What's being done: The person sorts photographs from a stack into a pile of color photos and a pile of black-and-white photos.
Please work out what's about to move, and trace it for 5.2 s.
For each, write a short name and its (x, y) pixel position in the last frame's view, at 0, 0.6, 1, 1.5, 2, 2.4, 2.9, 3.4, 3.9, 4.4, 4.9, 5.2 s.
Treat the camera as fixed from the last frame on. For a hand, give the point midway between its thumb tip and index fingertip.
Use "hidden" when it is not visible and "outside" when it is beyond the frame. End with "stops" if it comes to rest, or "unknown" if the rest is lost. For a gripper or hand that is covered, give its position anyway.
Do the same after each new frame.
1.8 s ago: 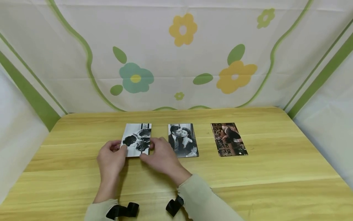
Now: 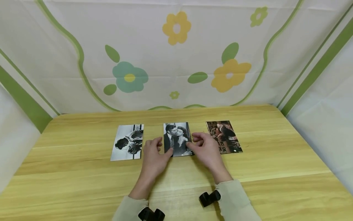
black-and-white photo of a kissing couple: (178, 139) (179, 139) (179, 139) (178, 137) (173, 135) (154, 137) (131, 140) (127, 143) stops
left hand: (167, 145) (168, 144) (168, 143) (164, 141) (157, 138) (140, 137) (115, 140) (112, 144) (113, 144) stops
right hand: (189, 140) (187, 141) (187, 141) (186, 138) (181, 137) (166, 141) (143, 144) (138, 147) stops

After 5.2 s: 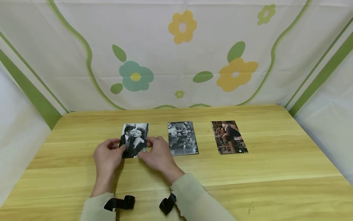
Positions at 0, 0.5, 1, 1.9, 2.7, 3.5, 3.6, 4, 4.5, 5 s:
black-and-white photo of a kissing couple: (133, 141) (136, 134) (136, 134) (136, 134) (136, 134) (136, 134) (136, 134) hidden hidden hidden
black-and-white photo of a crowd: (183, 138) (183, 138) (183, 138) (184, 137) (181, 136) (157, 132) (149, 133) (131, 138) stops
left hand: (120, 144) (147, 137) (170, 145) (172, 145) (168, 142) (141, 138) (132, 139) (115, 143) stops
right hand: (142, 147) (172, 137) (195, 140) (192, 141) (190, 139) (167, 139) (158, 140) (140, 144) stops

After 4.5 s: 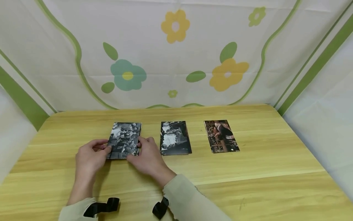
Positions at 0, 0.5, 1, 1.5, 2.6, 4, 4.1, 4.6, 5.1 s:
dark black-and-white photo with a white patch: (175, 138) (175, 138) (175, 138) (175, 138) (175, 137) (171, 130) (169, 130) (159, 134) (132, 136)
left hand: (107, 145) (109, 145) (107, 141) (150, 136) (164, 145) (159, 137) (157, 137) (147, 136) (119, 140)
right hand: (132, 147) (132, 146) (140, 143) (185, 131) (187, 141) (182, 135) (181, 134) (173, 139) (144, 142)

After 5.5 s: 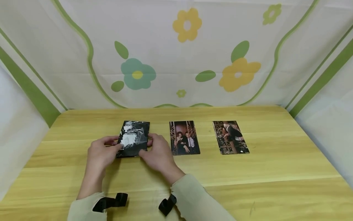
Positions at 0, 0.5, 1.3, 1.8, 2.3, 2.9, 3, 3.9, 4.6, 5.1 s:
left hand: (118, 143) (117, 144) (117, 143) (137, 135) (174, 146) (176, 146) (177, 145) (173, 140) (170, 142) (170, 142)
right hand: (144, 144) (142, 145) (143, 145) (175, 133) (196, 139) (194, 142) (193, 142) (194, 137) stops

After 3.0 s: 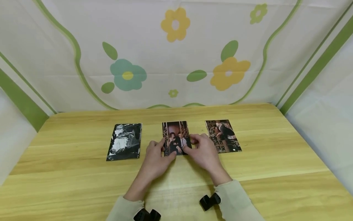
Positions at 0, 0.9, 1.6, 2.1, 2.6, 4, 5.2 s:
color photo of two people against a red background: (176, 138) (176, 134) (175, 134) (176, 134) (176, 135) (227, 130) (223, 137)
left hand: (169, 146) (165, 141) (162, 143) (162, 143) (163, 143) (217, 138) (215, 144)
right hand: (186, 142) (187, 137) (186, 137) (187, 137) (187, 137) (237, 131) (234, 136)

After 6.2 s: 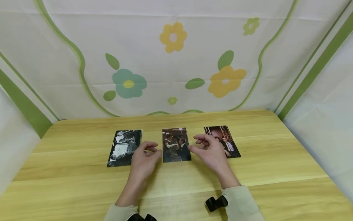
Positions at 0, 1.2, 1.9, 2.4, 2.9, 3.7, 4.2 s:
brownish color photo of two people facing each other: (176, 144) (173, 145) (173, 145) (173, 142) (175, 140) (208, 136) (218, 140)
left hand: (159, 149) (164, 153) (163, 152) (160, 148) (161, 146) (197, 138) (211, 141)
right hand: (192, 143) (184, 148) (185, 147) (184, 145) (188, 142) (219, 137) (231, 140)

